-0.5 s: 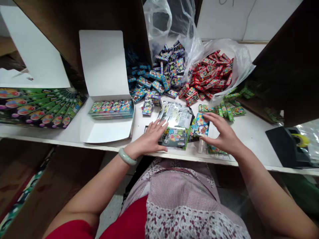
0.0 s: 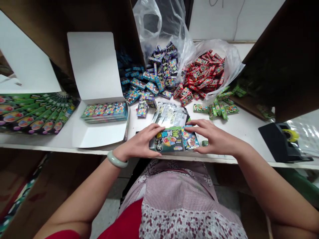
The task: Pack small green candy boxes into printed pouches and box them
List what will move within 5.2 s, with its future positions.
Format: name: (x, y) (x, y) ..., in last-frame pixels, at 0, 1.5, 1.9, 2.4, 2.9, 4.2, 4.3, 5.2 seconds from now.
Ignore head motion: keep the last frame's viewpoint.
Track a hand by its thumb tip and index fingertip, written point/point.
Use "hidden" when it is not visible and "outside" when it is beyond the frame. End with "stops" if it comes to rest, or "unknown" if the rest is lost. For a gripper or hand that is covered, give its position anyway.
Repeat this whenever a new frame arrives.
black and green printed pouch: (169, 140) (163, 172) (163, 169) (166, 169) (163, 167) (160, 163) (161, 163) (163, 161)
colorful blue candy pack: (189, 139) (164, 143) (163, 143) (167, 144) (164, 142) (161, 137) (161, 136) (163, 134)
left hand: (160, 155)/(167, 129) (160, 165)/(160, 146) (159, 162)/(158, 144) (157, 149)/(158, 143) (159, 145)/(159, 142) (157, 148)/(158, 142) (158, 146)/(158, 141) (162, 145)/(161, 138)
right hand: (195, 148)/(184, 130) (168, 153)/(165, 148) (170, 154)/(165, 142) (178, 145)/(179, 148) (170, 144)/(174, 144) (166, 135)/(169, 137) (166, 134)/(168, 136) (168, 132)/(170, 134)

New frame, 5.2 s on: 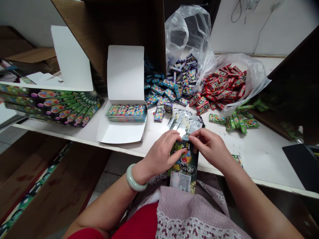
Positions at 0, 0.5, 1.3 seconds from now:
colorful blue candy pack: (185, 139) (185, 139) (192, 145)
right hand: (190, 138)/(190, 140) (188, 139)/(191, 140) (197, 145)/(196, 145)

